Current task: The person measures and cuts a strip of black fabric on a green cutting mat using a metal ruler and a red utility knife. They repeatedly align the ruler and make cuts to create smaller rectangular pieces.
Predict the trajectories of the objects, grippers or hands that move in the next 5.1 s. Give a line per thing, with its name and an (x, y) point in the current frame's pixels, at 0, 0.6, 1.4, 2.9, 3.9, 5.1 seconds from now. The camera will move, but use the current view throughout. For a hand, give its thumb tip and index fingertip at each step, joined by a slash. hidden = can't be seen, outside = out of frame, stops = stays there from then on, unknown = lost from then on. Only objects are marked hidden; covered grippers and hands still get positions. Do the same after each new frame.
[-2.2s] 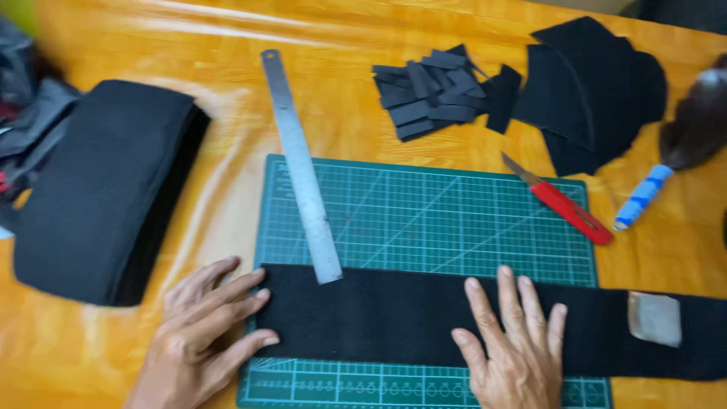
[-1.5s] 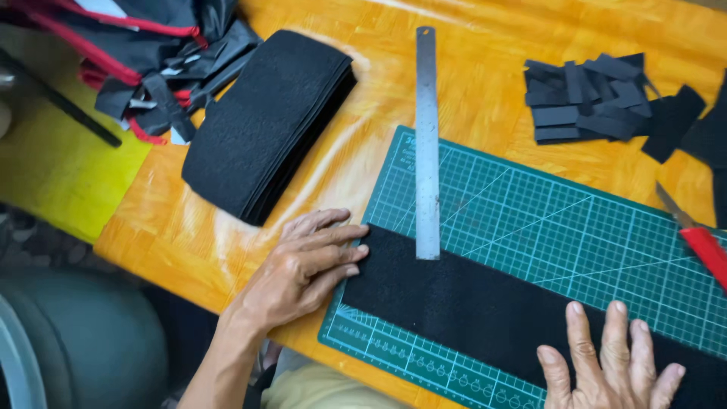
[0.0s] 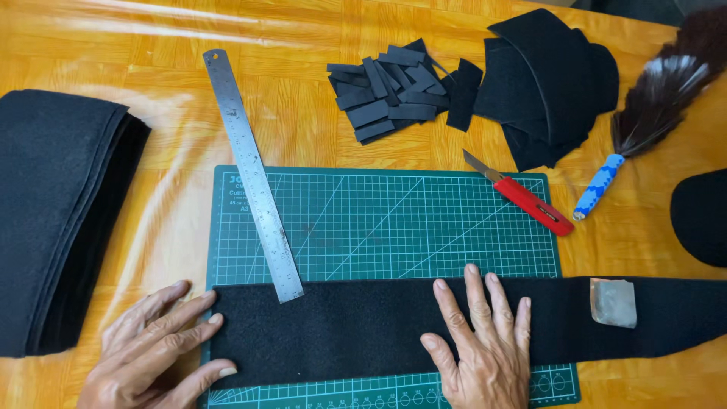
left hand: (236, 369)/(219, 318) (225, 375)/(217, 327) (225, 376)/(218, 328) (219, 373)/(216, 324) (225, 363)/(216, 315) (223, 377)/(215, 328)
right hand: (424, 338)/(437, 282) (448, 336)/(451, 293) (462, 335)/(460, 300) (464, 337)/(477, 288) (467, 330)/(524, 279) (469, 335)/(521, 282)

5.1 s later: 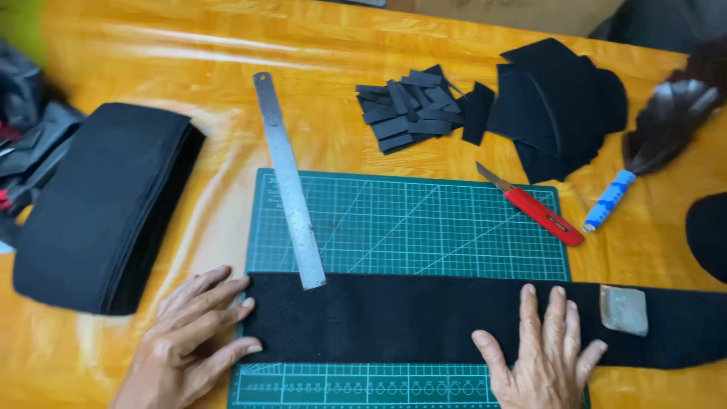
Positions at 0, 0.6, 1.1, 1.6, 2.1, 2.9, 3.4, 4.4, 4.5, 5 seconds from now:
left hand: (255, 349)/(252, 305) (254, 353)/(251, 307) (257, 350)/(251, 301) (244, 348)/(244, 309) (243, 355)/(244, 310) (245, 349)/(250, 312) (246, 347)/(249, 316) (249, 340)/(249, 306) (247, 339)/(248, 306) (239, 348)/(240, 320)
right hand: (478, 335)/(529, 288) (447, 329)/(470, 276) (448, 333)/(473, 277) (457, 331)/(482, 272) (466, 331)/(489, 275) (467, 351)/(488, 290) (454, 354)/(479, 294) (472, 333)/(498, 286) (471, 333)/(497, 286) (465, 337)/(491, 289)

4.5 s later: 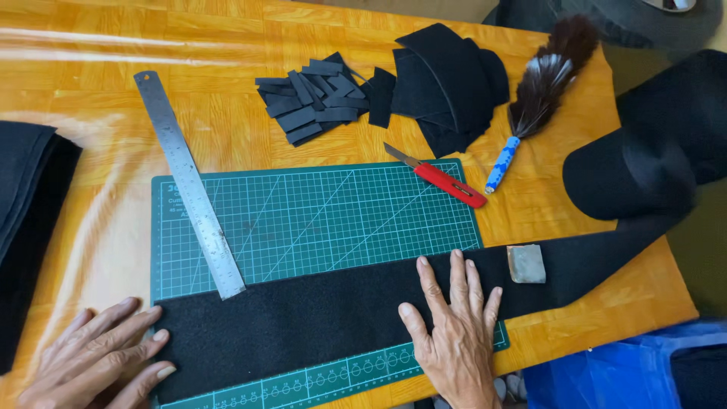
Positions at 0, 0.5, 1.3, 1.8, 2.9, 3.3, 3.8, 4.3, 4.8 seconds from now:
left hand: (170, 369)/(164, 332) (157, 380)/(154, 350) (163, 393)/(154, 342) (161, 377)/(150, 350) (179, 374)/(160, 333) (177, 382)/(157, 341) (176, 384)/(161, 347) (174, 386)/(157, 354) (166, 390)/(152, 349)
right hand: (403, 308)/(420, 259) (400, 313)/(417, 263) (404, 307)/(426, 250) (401, 309)/(425, 254) (399, 312)/(423, 259) (398, 316)/(423, 262) (388, 330)/(424, 265) (386, 331)/(422, 266) (386, 320)/(425, 261)

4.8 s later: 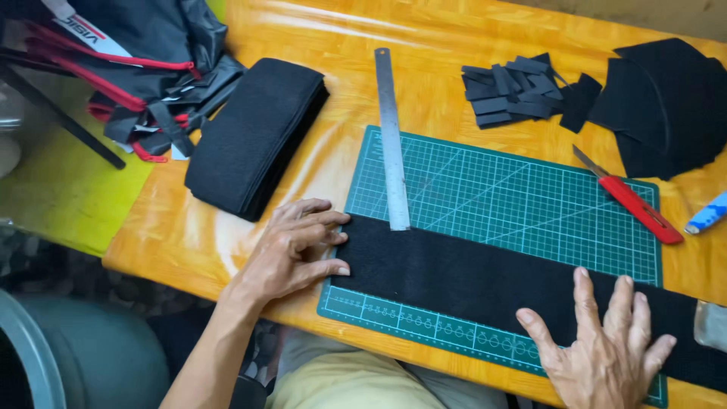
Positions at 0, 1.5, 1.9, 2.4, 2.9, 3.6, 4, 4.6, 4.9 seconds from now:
left hand: (346, 272)/(343, 241) (348, 273)/(346, 243) (350, 273)/(350, 242) (343, 274)/(344, 244) (345, 272)/(347, 241) (348, 271)/(347, 239) (360, 268)/(354, 234) (526, 302)/(536, 287) (518, 306)/(532, 278)

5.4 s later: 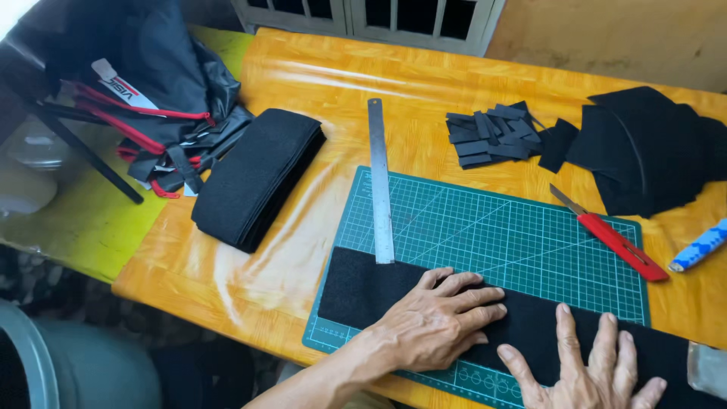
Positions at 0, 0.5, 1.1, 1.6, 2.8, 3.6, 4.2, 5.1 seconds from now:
metal ruler: (381, 181) (381, 181) (383, 183) (388, 171) (506, 306) (513, 334) (501, 318) (501, 303)
left hand: (486, 341)/(504, 310) (493, 338)/(511, 311) (482, 336)/(482, 318) (478, 327)/(465, 323) (491, 336)/(516, 303) (517, 372)/(515, 309) (503, 372)/(495, 303) (343, 300)/(341, 271)
right hand: (504, 352)/(563, 311) (509, 355)/(568, 309) (380, 214)/(402, 183) (395, 185)/(393, 175) (513, 337)/(516, 306) (522, 330)/(536, 291) (498, 334)/(495, 314) (486, 339)/(496, 310)

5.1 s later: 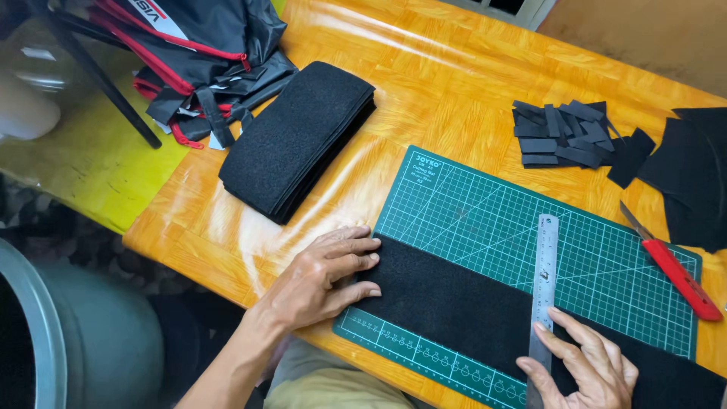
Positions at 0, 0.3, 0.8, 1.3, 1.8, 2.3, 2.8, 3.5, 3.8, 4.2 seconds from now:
left hand: (379, 294)/(379, 261) (374, 289)/(378, 258) (372, 284)/(378, 256) (372, 287)/(373, 261) (370, 288)/(375, 260) (370, 289)/(376, 258) (368, 289)/(376, 256) (372, 299)/(375, 260) (398, 292)/(379, 265) (423, 283)/(396, 261)

